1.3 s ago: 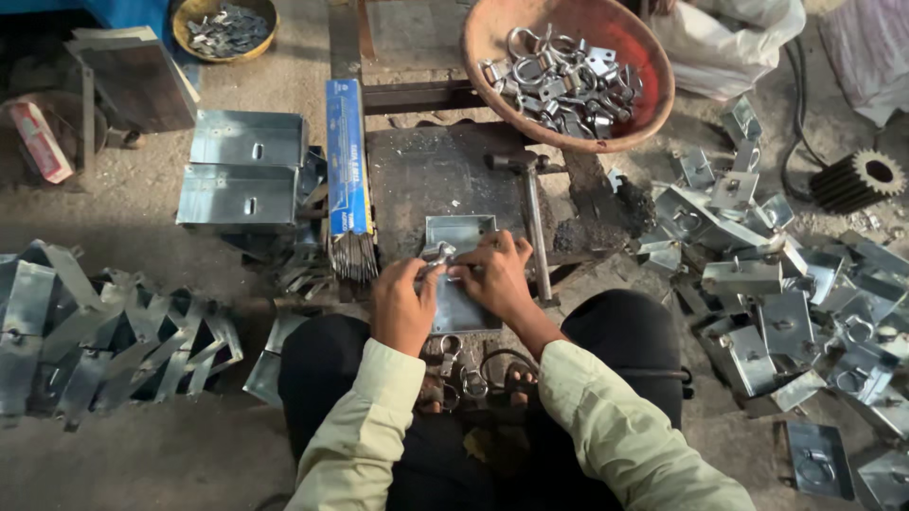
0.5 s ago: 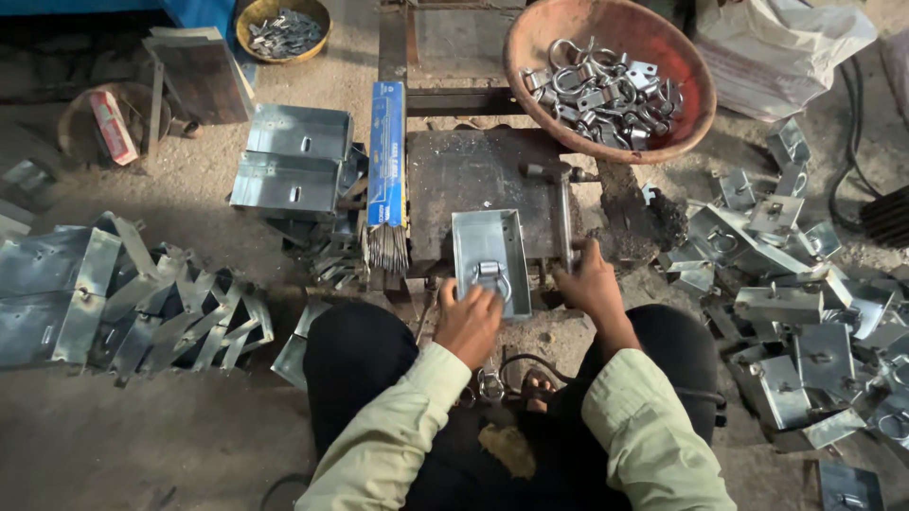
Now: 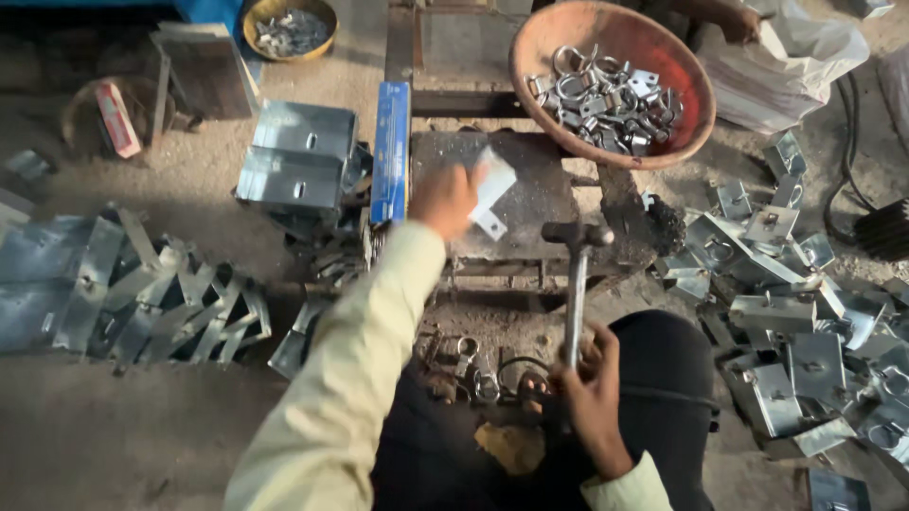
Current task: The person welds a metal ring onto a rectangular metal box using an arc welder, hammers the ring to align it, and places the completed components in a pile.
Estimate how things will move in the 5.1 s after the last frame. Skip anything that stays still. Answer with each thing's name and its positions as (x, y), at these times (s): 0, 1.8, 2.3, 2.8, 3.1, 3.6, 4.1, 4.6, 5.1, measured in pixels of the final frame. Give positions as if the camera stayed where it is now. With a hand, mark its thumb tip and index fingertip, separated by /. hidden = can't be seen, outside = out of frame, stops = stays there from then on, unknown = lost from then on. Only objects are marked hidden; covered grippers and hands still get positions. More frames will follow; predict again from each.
metal-handled hammer: (577, 284) (552, 202) stops
red and black electrode holder: hidden hidden hidden (788, 279) (659, 277) (685, 274) (592, 286) (571, 283) (566, 282)
left hand: (480, 170)/(464, 194) (458, 202)/(445, 180) (464, 169)/(463, 163) (483, 189)/(480, 181) (465, 175)/(463, 172) (467, 175)/(468, 168) stops
right hand: (559, 362)/(585, 323) (748, 375)/(735, 386) (689, 419)/(675, 423) (772, 300)/(784, 287) (604, 295)/(682, 281) (623, 292)/(696, 287) (554, 316)/(610, 290) (536, 319)/(589, 286) (534, 317)/(583, 283)

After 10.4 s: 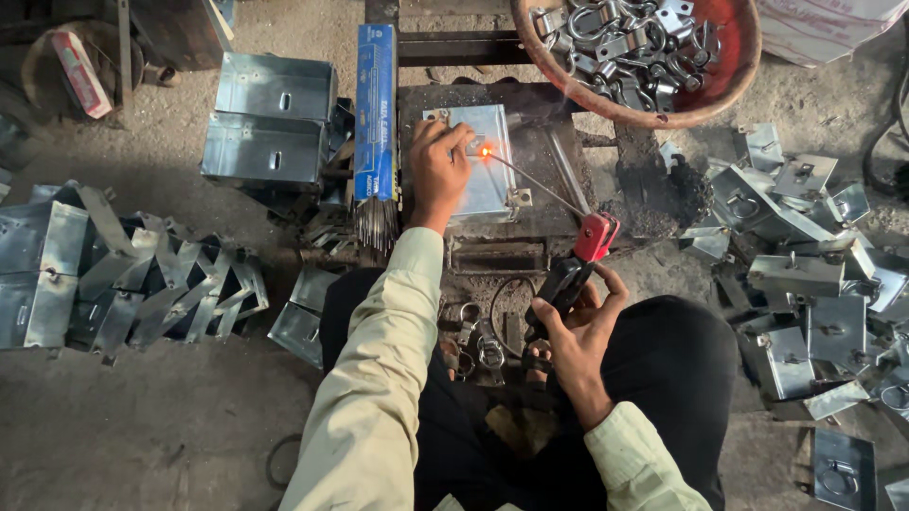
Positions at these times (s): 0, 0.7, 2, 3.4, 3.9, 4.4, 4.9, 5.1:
rectangular metal box: (476, 162) hidden (468, 154) (505, 202) (496, 212) (494, 241) (491, 228) (497, 239)
metal ring latch: hidden hidden hidden (513, 192) (498, 193) (491, 224) (484, 213) (491, 223)
metal-handled hammer: (565, 170) (565, 170) (565, 170) (565, 170) (570, 148) (582, 189) (554, 251) (541, 256)
left hand: (466, 134)/(469, 130) (460, 144)/(468, 129) (514, 211)/(426, 185) (437, 247)/(520, 248) (439, 266)/(521, 270) (445, 295)/(521, 280) (434, 295)/(503, 283) (445, 297)/(511, 288)
right hand: (539, 304)/(595, 267) (536, 300)/(598, 263) (750, 371)/(747, 354) (528, 177)/(563, 128) (569, 191)/(597, 162) (573, 256)/(576, 236) (536, 299)/(560, 254) (536, 296)/(546, 253)

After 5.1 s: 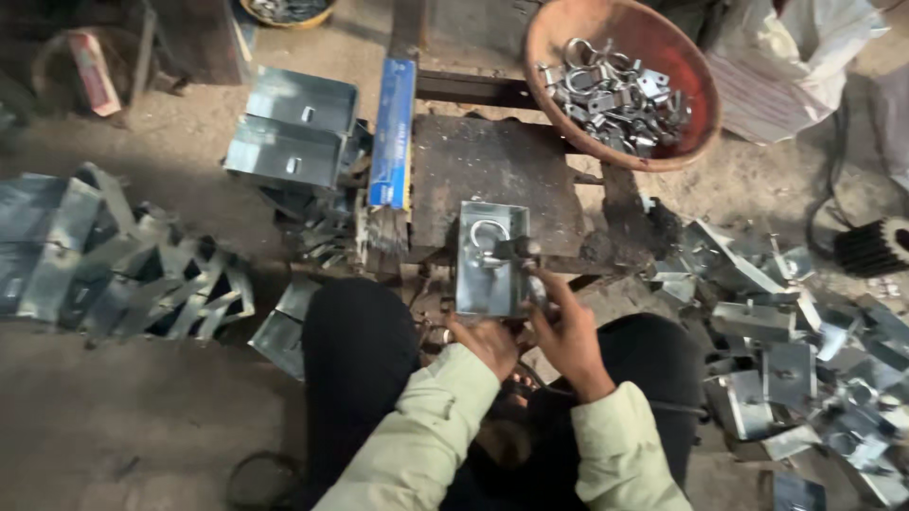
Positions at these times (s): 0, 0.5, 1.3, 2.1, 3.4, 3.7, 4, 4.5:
rectangular metal box: (491, 260) (494, 253) (496, 228) (498, 188) stops
metal-handled hammer: (531, 275) (561, 255) (567, 209) stops
left hand: (443, 308)/(504, 303) (451, 304)/(506, 292) (489, 285)/(474, 260) (440, 249)/(437, 237) (512, 378)/(507, 351) stops
right hand: (531, 301)/(542, 263) (550, 279)/(564, 241) (614, 234)/(616, 208) (760, 359)/(742, 343) (571, 291)/(631, 258) (571, 290)/(628, 257) (574, 289)/(632, 256) (579, 287)/(635, 253)

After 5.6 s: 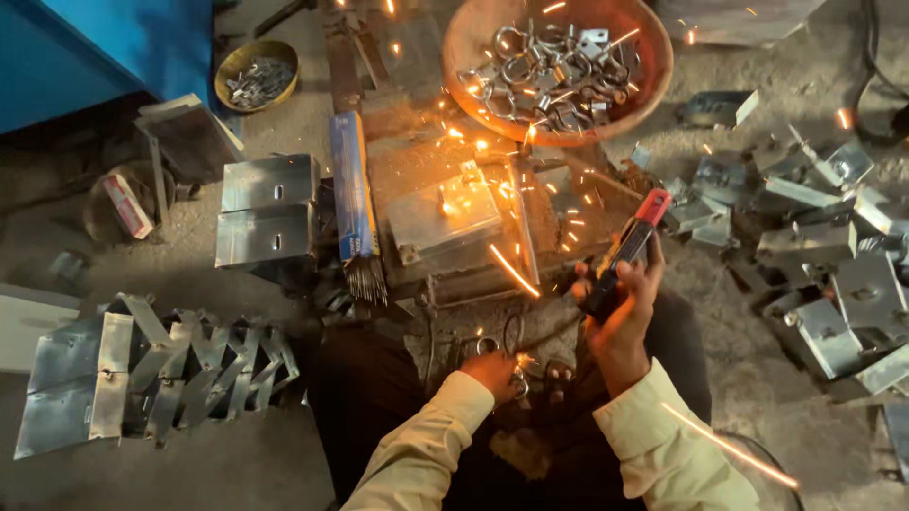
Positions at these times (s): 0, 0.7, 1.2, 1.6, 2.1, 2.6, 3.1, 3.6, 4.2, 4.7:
red and black electrode holder: (628, 248) (401, 340) (392, 327) (383, 325) (385, 326) (381, 324) (382, 321) (383, 311) (785, 299) (746, 361)
left hand: (516, 390)/(511, 370) (519, 368)/(513, 347) (519, 364)/(513, 342) (515, 362)/(510, 340) (512, 361)/(507, 338) (511, 358)/(505, 335) (508, 355)/(504, 331) (507, 357)/(504, 332) (446, 311)/(441, 286) (411, 264)/(373, 205)
right hand: (616, 269)/(647, 226) (420, 392)/(390, 346) (414, 381)/(383, 334) (405, 377)/(377, 331) (404, 378)/(378, 330) (399, 380)/(372, 327) (406, 373)/(377, 323) (402, 370)/(383, 326) (755, 337)/(745, 300) (758, 359)/(749, 356)

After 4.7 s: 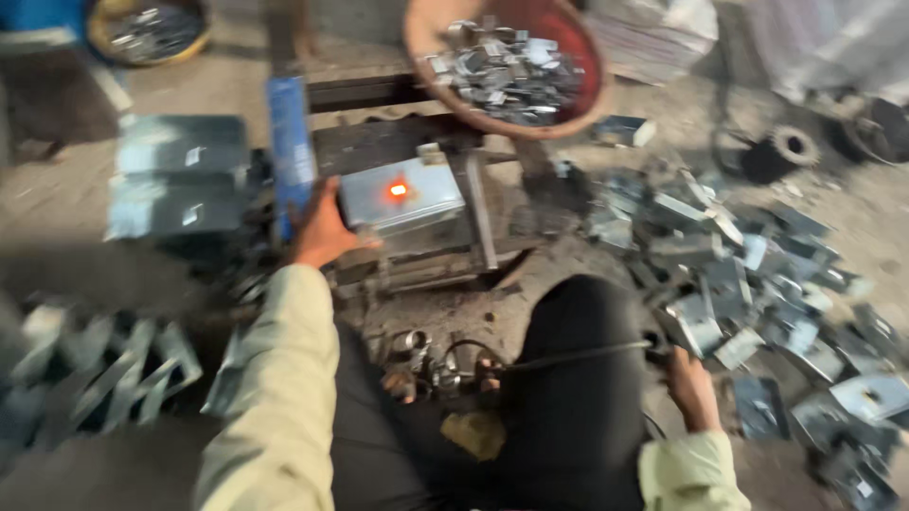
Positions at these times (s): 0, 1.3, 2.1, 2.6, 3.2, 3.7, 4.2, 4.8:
rectangular metal box: (223, 393) (223, 393) (246, 396) (244, 391) (160, 287) (414, 209) (388, 205) (449, 250)
left hand: (378, 243)/(341, 179) (216, 371)/(218, 355) (306, 403)/(303, 398) (281, 402)/(270, 403) (67, 333)/(5, 326) (403, 254)/(419, 250) (470, 246)/(434, 215) (461, 316)/(465, 303)
right hand: (673, 346)/(663, 345) (496, 377)/(479, 352) (501, 368)/(495, 346) (490, 371)/(479, 355) (480, 382)/(463, 357) (487, 386)/(473, 364) (498, 317)/(504, 315) (529, 155)/(519, 145)

